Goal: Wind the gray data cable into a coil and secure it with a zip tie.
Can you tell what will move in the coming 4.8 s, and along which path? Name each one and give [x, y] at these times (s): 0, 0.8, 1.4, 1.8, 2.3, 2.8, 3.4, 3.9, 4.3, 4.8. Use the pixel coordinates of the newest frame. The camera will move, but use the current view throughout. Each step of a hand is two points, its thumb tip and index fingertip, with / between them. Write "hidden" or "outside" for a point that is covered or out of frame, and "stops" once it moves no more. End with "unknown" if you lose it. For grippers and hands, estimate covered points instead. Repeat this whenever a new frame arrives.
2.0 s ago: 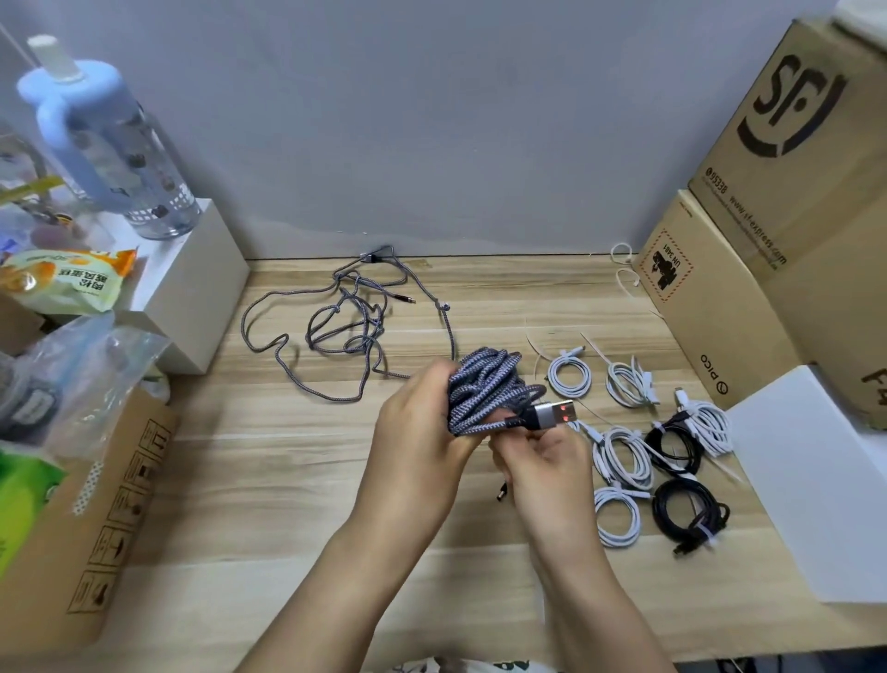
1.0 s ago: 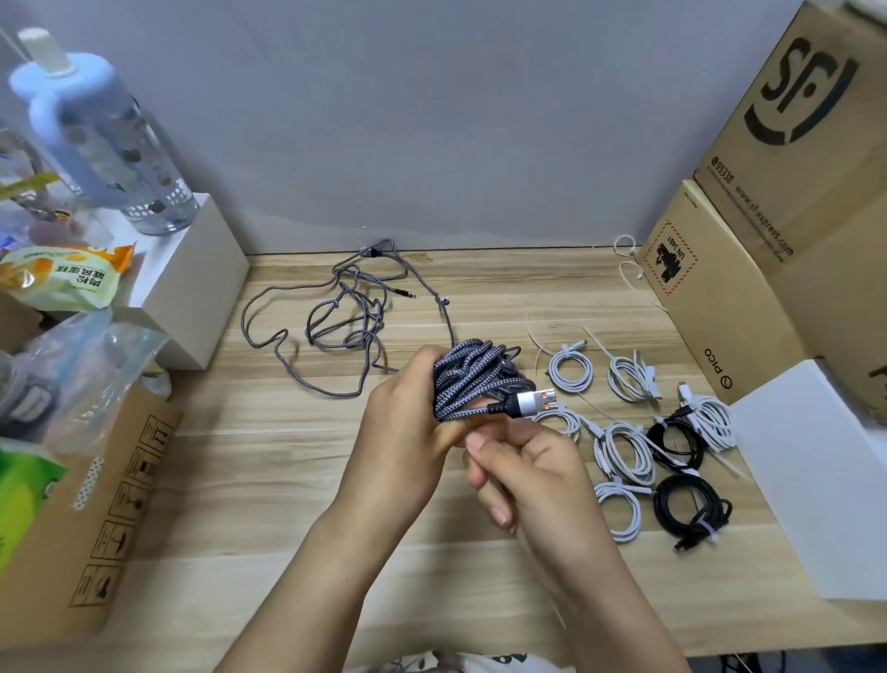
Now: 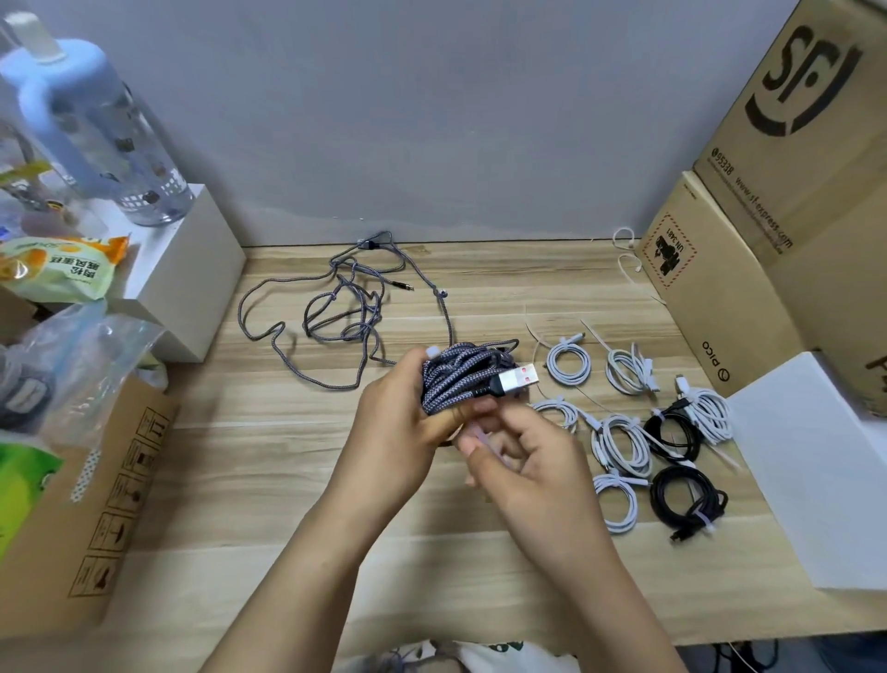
gray braided cable coil: [466, 379] [446, 396] [476, 391] [472, 387] [471, 387] [479, 393] [465, 430] [471, 467] [468, 463] [473, 451]
white zip tie: [474, 432] [502, 429] [488, 442] [474, 381] [468, 377] [482, 379] [480, 390] [489, 452] [488, 459] [490, 449]
left hand: [496, 399]/[476, 373] [494, 402]/[479, 394] [504, 378]/[485, 391] [502, 384]/[479, 397] [504, 389]/[488, 393] [504, 405]/[488, 403] [508, 469]/[501, 399] [501, 509]/[469, 440] [497, 494]/[483, 421] [503, 485]/[485, 419]
right hand: [456, 435]/[456, 436] [477, 416]/[446, 427] [546, 395]/[493, 466] [499, 406]/[511, 492] [494, 406]/[506, 493] [486, 388]/[495, 471] [484, 414]/[491, 410] [459, 431]/[478, 373] [462, 415]/[464, 389] [480, 398]/[479, 407]

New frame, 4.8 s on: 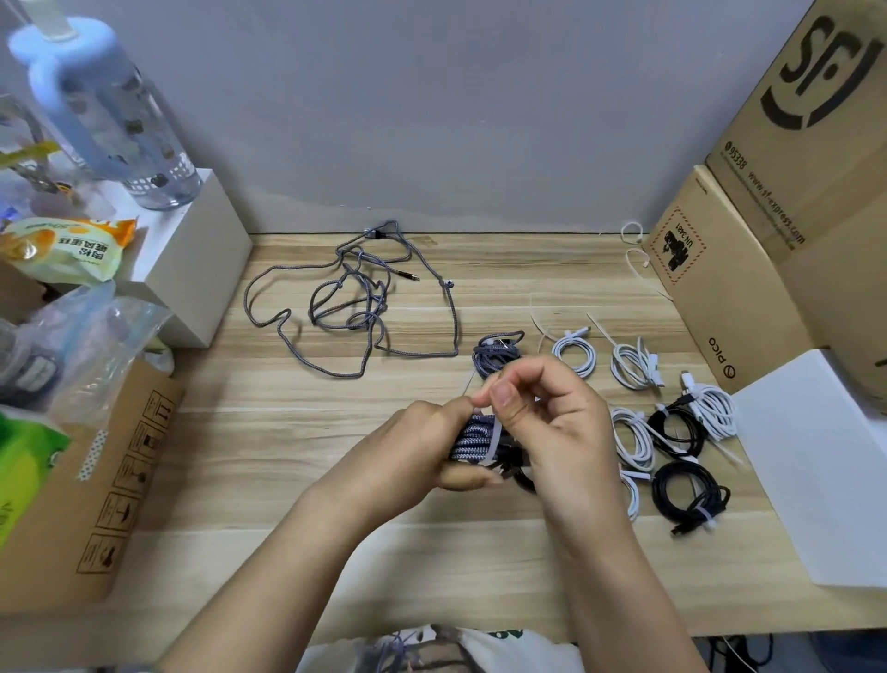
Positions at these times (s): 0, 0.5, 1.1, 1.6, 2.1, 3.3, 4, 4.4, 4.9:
gray braided cable coil: [477, 440] [446, 389] [492, 446] [502, 430] [474, 389] [470, 415] [465, 472] [455, 470] [461, 491]
white zip tie: [495, 437] [451, 402] [484, 383] [530, 399] [469, 398] [465, 419] [499, 505] [492, 508] [469, 475]
left hand: [507, 474]/[489, 409] [453, 396]/[440, 400] [511, 404]/[520, 417] [510, 375]/[517, 412] [521, 402]/[503, 428] [490, 461]/[478, 449] [496, 514]/[496, 442] [484, 510]/[471, 453] [499, 528]/[501, 489]
right hand: [486, 385]/[486, 394] [473, 437]/[469, 457] [535, 361]/[500, 372] [607, 360]/[566, 383] [632, 359]/[583, 417] [453, 431]/[492, 429] [467, 417]/[458, 416] [449, 452]/[451, 444] [436, 426]/[438, 439]

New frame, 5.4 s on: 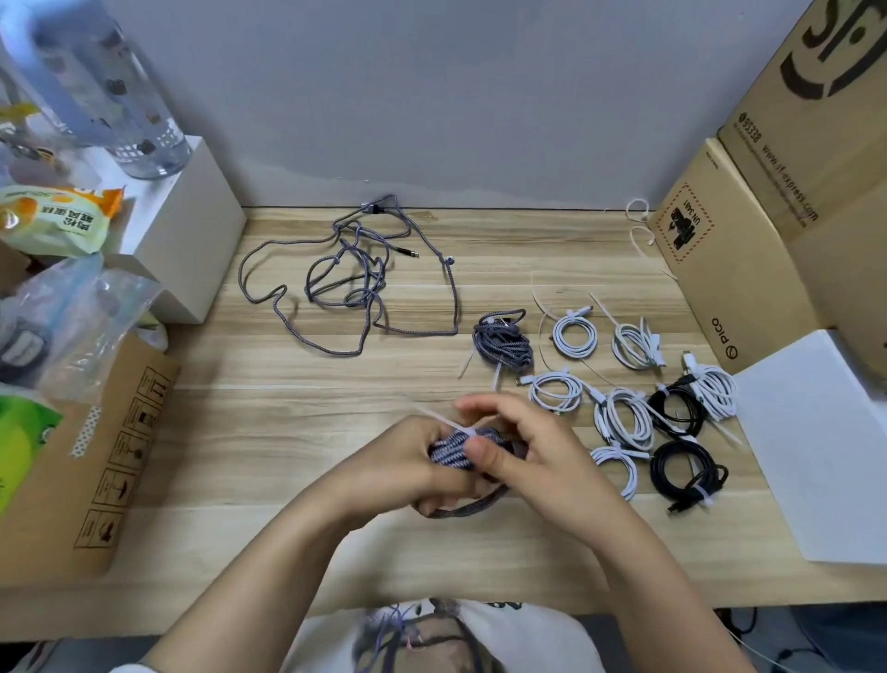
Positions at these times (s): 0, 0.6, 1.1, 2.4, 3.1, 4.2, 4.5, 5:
gray braided cable coil: [467, 461] [445, 422] [492, 402] [469, 401] stops
white zip tie: [450, 422] [456, 413] [504, 407] hidden hidden hidden hidden [495, 395]
long gray braided cable: [348, 273] [348, 273] [348, 273] [360, 275] [309, 324] [349, 320] [340, 307] [342, 308]
left hand: [486, 492]/[485, 487] [451, 432]/[444, 418] [491, 413]/[483, 403] [234, 231]/[253, 236] [242, 152]/[264, 162] [338, 266]/[352, 290] [322, 240]/[333, 253] [303, 229]/[316, 248]
right hand: [448, 448]/[449, 403] [449, 431]/[449, 413] [498, 409]/[505, 399] [444, 288]/[454, 290] [420, 345]/[412, 327] [414, 324]/[433, 291] [417, 342]/[438, 332] [383, 366]/[373, 369]

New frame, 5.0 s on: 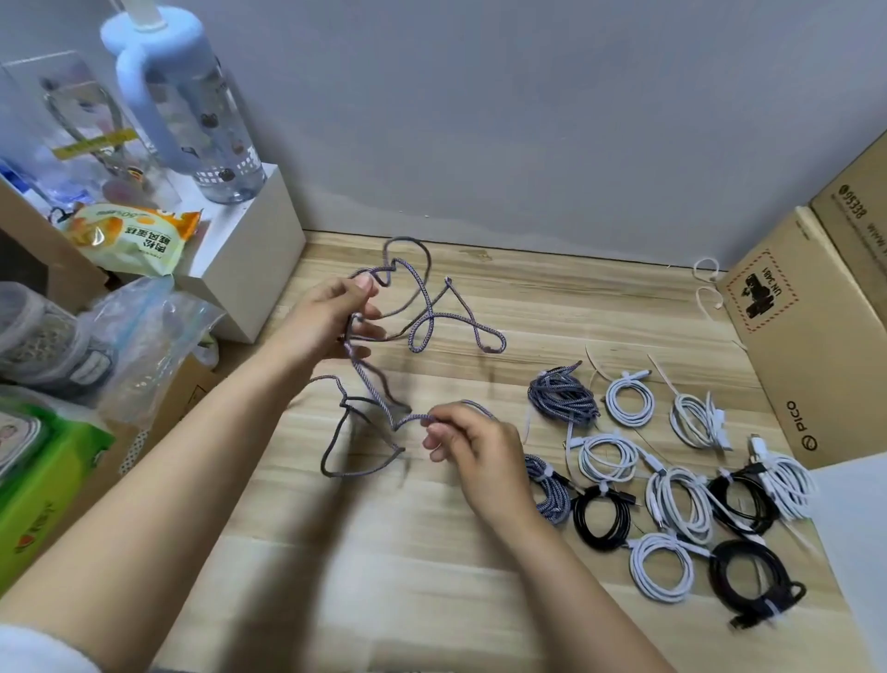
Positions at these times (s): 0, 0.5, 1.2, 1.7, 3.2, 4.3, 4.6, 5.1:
long gray braided cable: [395, 354] [413, 365] [423, 358] [423, 380] [413, 417] [414, 456] [414, 463] [434, 457]
left hand: [368, 274]/[378, 294] [374, 311]/[378, 285] [429, 353]/[421, 313] [440, 377]/[444, 315] [415, 354]/[430, 403] [425, 279]/[425, 234] [437, 355]/[445, 293] [436, 374]/[448, 419]
right hand: [432, 423]/[421, 426] [485, 364]/[471, 365] [402, 379]/[401, 362] [420, 343]/[428, 359] [499, 343]/[515, 343] [402, 438]/[397, 494] [397, 476]/[391, 502] [515, 403]/[531, 444]

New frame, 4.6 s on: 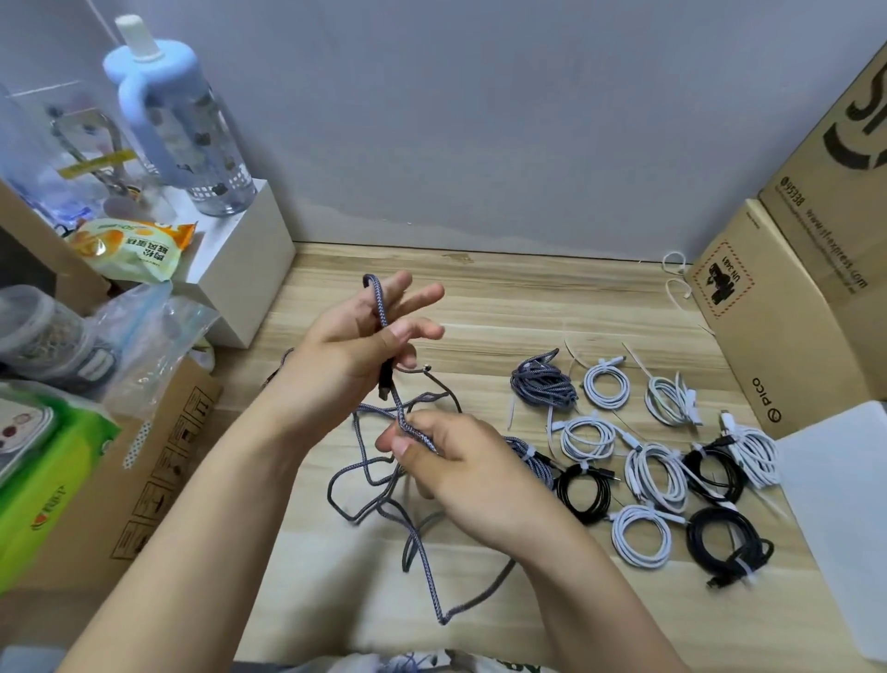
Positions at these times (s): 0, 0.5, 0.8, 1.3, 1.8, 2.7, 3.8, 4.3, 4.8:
long gray braided cable: [395, 430] [411, 420] [422, 412] [407, 404] [389, 407] [406, 412] [406, 418] [412, 401] [412, 407]
left hand: [411, 328]/[418, 276] [411, 347]/[425, 389] [406, 382]/[398, 440] [359, 282]/[370, 303] [327, 269]/[367, 251] [420, 412]/[424, 466] [453, 365]/[466, 375] [454, 352]/[469, 350] [432, 347]/[443, 359]
right hand: [378, 438]/[374, 461] [472, 353]/[487, 385] [551, 305]/[547, 355] [453, 350]/[448, 393] [410, 404]/[418, 449] [464, 343]/[463, 360] [451, 402]/[462, 439] [472, 363]/[474, 397] [397, 452]/[453, 458]

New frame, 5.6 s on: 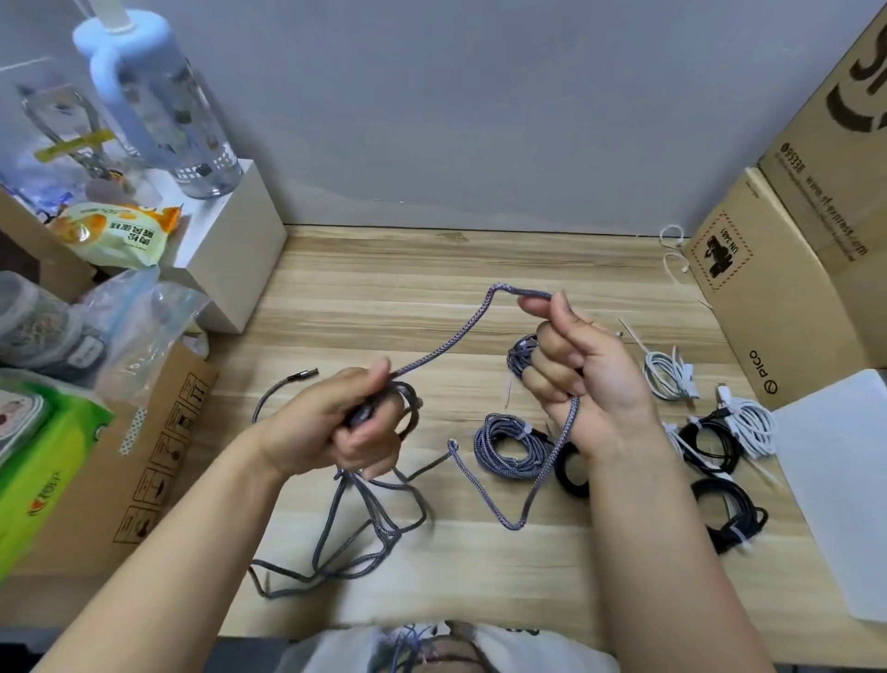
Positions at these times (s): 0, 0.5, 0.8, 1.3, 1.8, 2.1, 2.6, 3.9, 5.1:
long gray braided cable: [385, 423] [382, 376] [395, 369] [404, 365] [422, 350] [416, 350] [443, 388] [422, 391] [407, 349]
left hand: [407, 348]/[371, 424] [349, 233]/[367, 243] [423, 305]/[444, 313] [447, 316]/[452, 349] [456, 293]/[472, 322] [459, 314]/[451, 356] [448, 336]/[391, 390] [451, 383]/[445, 408] [431, 303]/[437, 290]
right hand: [550, 295]/[517, 305] [439, 417]/[433, 450] [420, 450]/[429, 475] [476, 397]/[489, 393] [421, 405]/[419, 434] [513, 365]/[515, 400] [518, 326]/[502, 351] [556, 345]/[547, 368] [416, 452]/[426, 461]

